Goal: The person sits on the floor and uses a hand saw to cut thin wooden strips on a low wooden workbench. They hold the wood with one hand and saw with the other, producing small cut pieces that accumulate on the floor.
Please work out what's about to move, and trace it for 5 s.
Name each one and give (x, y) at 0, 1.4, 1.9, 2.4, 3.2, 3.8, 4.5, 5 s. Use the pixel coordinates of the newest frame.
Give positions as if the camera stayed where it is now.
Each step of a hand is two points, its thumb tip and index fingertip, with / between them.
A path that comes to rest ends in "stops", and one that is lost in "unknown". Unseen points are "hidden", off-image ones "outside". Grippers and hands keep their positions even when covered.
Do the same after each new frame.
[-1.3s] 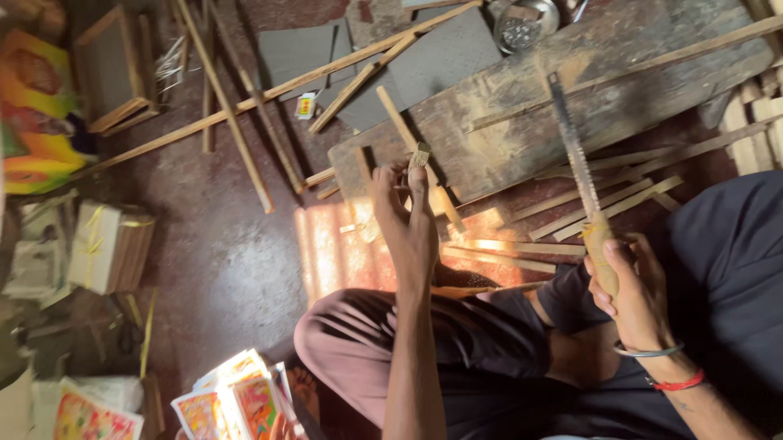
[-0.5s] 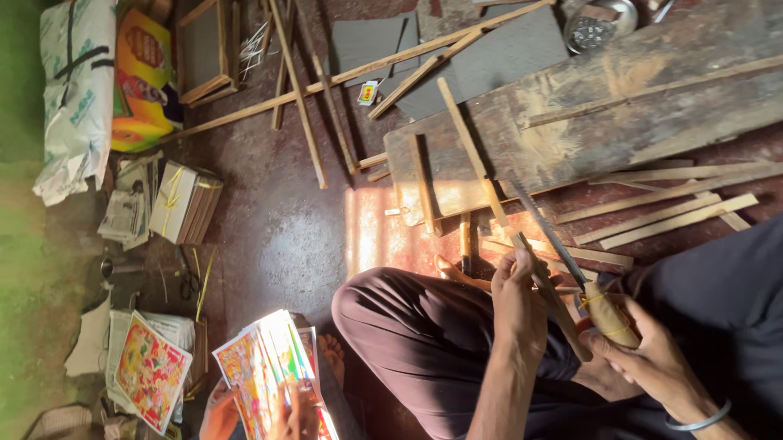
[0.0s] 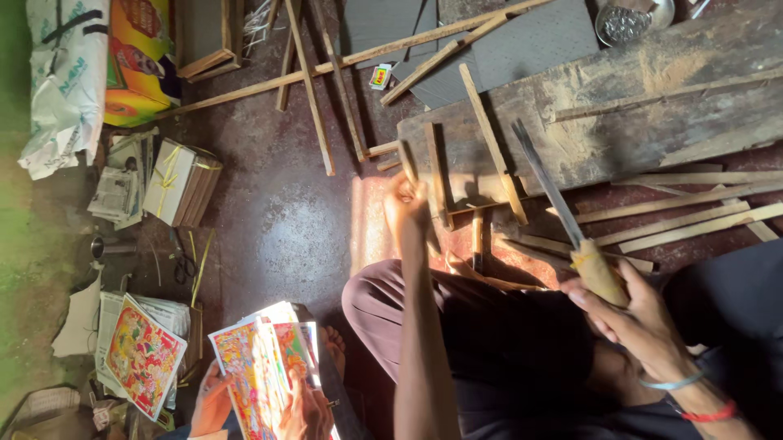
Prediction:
hand saw with wrapped handle: (568, 220) (640, 230) (594, 85) (565, 120) (551, 131) (547, 137) (550, 113) (532, 110)
long wooden strip: (673, 94) (739, 89) (758, 98) (727, 112) (700, 119) (671, 136) (692, 119) (692, 119)
short reddish wooden strip: (438, 175) (438, 175) (438, 175) (438, 175) (438, 175) (438, 175) (438, 175) (431, 147)
short pale wooden strip: (418, 196) (431, 176) (431, 176) (431, 176) (431, 176) (431, 176) (431, 176) (419, 148)
left hand: (426, 190)/(421, 183) (538, 138)/(536, 120) (546, 179)/(545, 173) (532, 200)/(529, 203) (535, 201)/(522, 199) (524, 202)/(520, 207) (500, 234)/(496, 225) (432, 170)/(424, 165)
right hand: (581, 298)/(584, 275) (630, 300)/(638, 279) (626, 143)/(649, 112) (606, 170)/(620, 135) (593, 179)/(601, 143) (594, 183)/(600, 148) (610, 159)/(618, 122) (586, 144)/(584, 115)

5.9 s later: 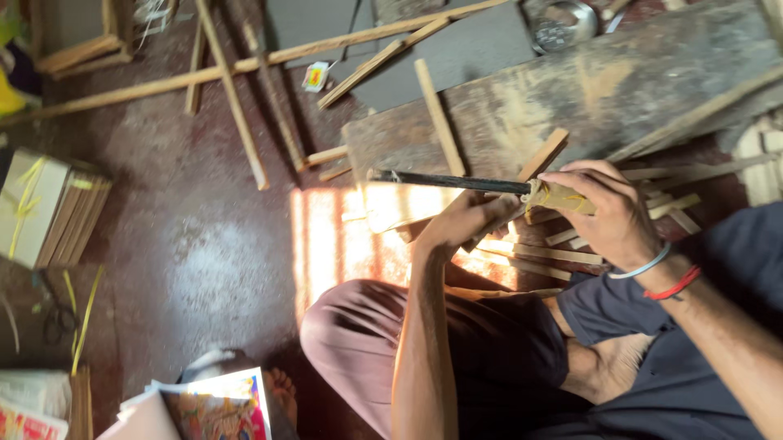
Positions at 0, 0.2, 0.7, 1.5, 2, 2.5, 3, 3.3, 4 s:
hand saw with wrapped handle: (483, 186) (615, 184) (709, 154) (688, 108) (682, 101) (672, 99) (697, 106) (601, 89) (586, 112)
long wooden strip: (648, 141) (666, 147) (659, 160) (628, 125) (627, 120) (633, 109) (665, 81) (668, 74) (633, 104)
short reddish wooden strip: (524, 177) (540, 187) (551, 223) (558, 212) (562, 211) (559, 189) (533, 147) (535, 148) (519, 169)
short pale wooden strip: (514, 189) (559, 192) (567, 229) (574, 219) (577, 218) (573, 198) (524, 157) (530, 153) (514, 149)
left hand: (515, 201)/(517, 201) (553, 219)/(555, 209) (563, 246)/(566, 244) (573, 238)/(586, 227) (578, 229)/(599, 227) (565, 220)/(568, 213) (496, 164)/(502, 136) (528, 174)/(508, 126) (438, 172)/(421, 154)
right hand: (556, 204)/(549, 175) (605, 207)/(635, 186) (631, 202)/(634, 194) (622, 169)/(633, 145) (623, 162)/(627, 149) (624, 152)/(626, 137) (664, 159)/(690, 135) (605, 145)/(631, 133) (574, 151)/(591, 124)

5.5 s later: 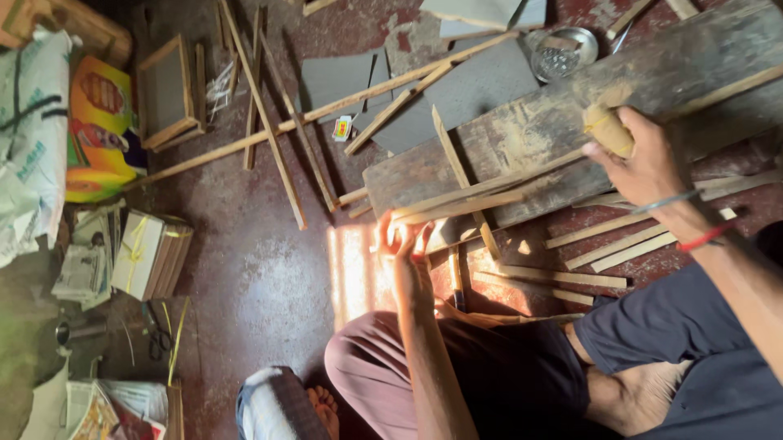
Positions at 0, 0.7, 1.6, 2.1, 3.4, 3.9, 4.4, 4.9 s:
hand saw with wrapped handle: (602, 120) (533, 142) (460, 197) (513, 211) (579, 136) (587, 129) (588, 141) (592, 132)
long wooden strip: (593, 147) (593, 147) (593, 147) (593, 147) (593, 147) (570, 138) (589, 135) (612, 125)
short reddish wooden strip: (462, 208) (463, 211) (413, 245) (470, 243) (522, 181) (531, 177) (538, 177) (539, 181)
short pale wooden strip: (459, 197) (455, 202) (387, 203) stops
left hand: (413, 229)/(390, 209) (419, 214)/(398, 195) (360, 251)/(338, 251) (419, 234)/(396, 234) (479, 203)/(444, 177) (485, 206)/(469, 186) (491, 213)/(465, 188) (487, 214)/(480, 210)
right hand: (583, 150)/(592, 127) (527, 210)/(527, 189) (467, 225)/(467, 219) (522, 260)/(513, 250) (577, 168)/(578, 134) (581, 160)/(591, 133) (591, 163)/(589, 136) (597, 158)/(598, 126)

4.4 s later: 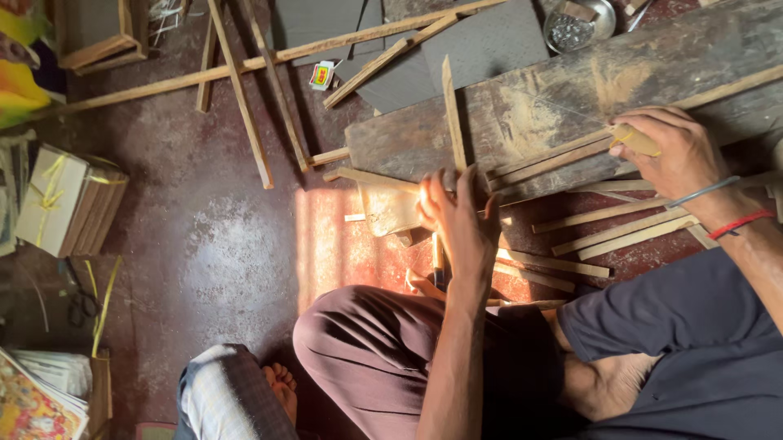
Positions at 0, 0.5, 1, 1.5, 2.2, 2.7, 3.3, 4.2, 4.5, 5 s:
hand saw with wrapped handle: (614, 128) (617, 119) (576, 114) (580, 100) (583, 118) (583, 117) (588, 125) (597, 130) (649, 121) (641, 123)
long wooden strip: (636, 122) (646, 120) (645, 125) (642, 122) (641, 125) (639, 128) (650, 122) (632, 135) (630, 139) (648, 134)
left hand: (499, 197)/(475, 167) (493, 198)/(486, 192) (471, 202)/(486, 174) (486, 197)/(489, 187) (503, 196)/(486, 171) (500, 196)/(491, 169) (488, 197)/(485, 175) (525, 196)/(537, 145) (524, 197)/(541, 149) (526, 193)/(542, 150)
right hand: (612, 153)/(616, 123) (619, 148)/(626, 113) (613, 151)/(624, 121) (612, 154)/(628, 121) (610, 154)/(625, 129) (611, 155)/(626, 130) (611, 156)/(621, 134) (607, 161)/(625, 145) (615, 155)/(626, 156) (616, 161)/(618, 159)

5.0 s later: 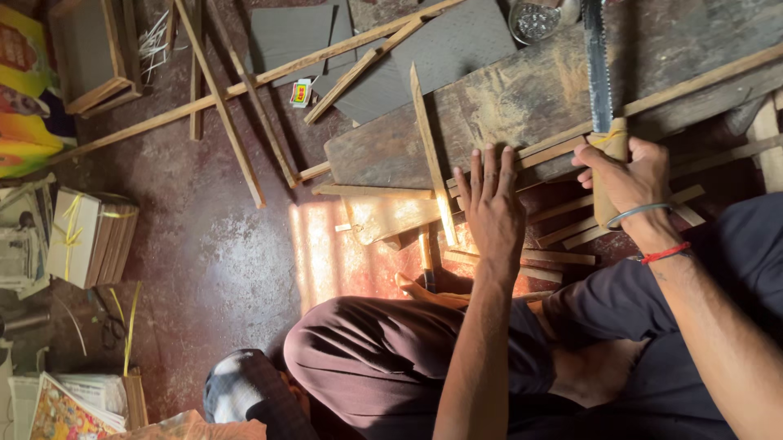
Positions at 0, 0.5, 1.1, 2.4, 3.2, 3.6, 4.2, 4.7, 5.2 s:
hand saw with wrapped handle: (602, 110) (577, 107) (509, 148) (510, 79) (534, 71) stops
long wooden strip: (618, 117) (588, 122) (576, 125) (583, 117) (592, 120) (601, 117) (605, 112) (624, 116) (658, 66)
short reddish wooden strip: (524, 163) (521, 159) (522, 160) (522, 153) (515, 161) (515, 161) (521, 156) (513, 169) (488, 161)
wooden strip with pointed tip: (432, 153) (432, 153) (432, 153) (432, 153) (432, 153) (432, 153) (432, 153) (432, 153) (460, 149)
left hand: (501, 191)/(508, 148) (515, 186)/(502, 145) (516, 171)/(514, 138) (514, 169)/(508, 137) (512, 173)/(504, 140) (509, 175)/(502, 143) (499, 184)/(502, 151) (492, 182)/(500, 153) (477, 177)/(473, 155)
right hand: (580, 151)/(584, 148) (593, 141)/(597, 151) (583, 138)/(526, 137) (580, 90)/(582, 73) (585, 144)/(574, 137) (574, 144)/(571, 141) (571, 186)/(569, 184) (477, 257)/(473, 245) (491, 244)/(484, 233)

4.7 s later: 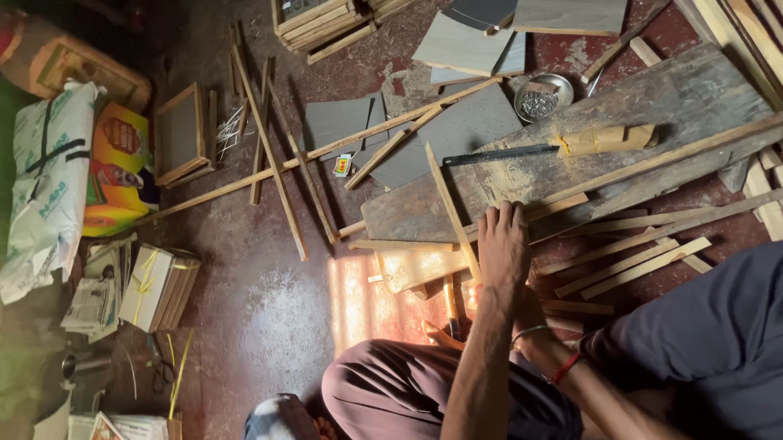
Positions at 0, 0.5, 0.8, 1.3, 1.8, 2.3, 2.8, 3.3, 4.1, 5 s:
hand saw with wrapped handle: (551, 148) (551, 148) (551, 148) (551, 148) (551, 148) (551, 148) (551, 148) (561, 142) (576, 133) (557, 223)
long wooden strip: (630, 171) (656, 129) (635, 156) (619, 156) (624, 151) (614, 155) (551, 183) (497, 199) (610, 166) (640, 151)
short reddish wooden strip: (529, 216) (504, 208) (497, 223) (496, 217) (495, 213) (491, 218) (478, 241) (493, 207) (486, 225) (488, 227)
wooden strip with pointed tip: (453, 213) (477, 198) (468, 209) (466, 189) stops
left hand: (509, 228)/(516, 202) (494, 223)/(490, 203) (473, 230)/(482, 206) (479, 225)/(483, 207) (482, 221)/(487, 206) (511, 210)/(509, 183) (523, 207)/(517, 199) (533, 203)/(524, 198) (502, 227)/(496, 208) (513, 214)/(503, 212)
right hand: (496, 300)/(492, 288) (509, 287)/(502, 276) (507, 285)/(503, 281) (553, 223)/(554, 210) (542, 201)/(533, 187) (548, 199)/(534, 187) (552, 189)/(535, 181) (501, 201)/(522, 204) (596, 171)/(590, 174) (577, 247)/(563, 234)

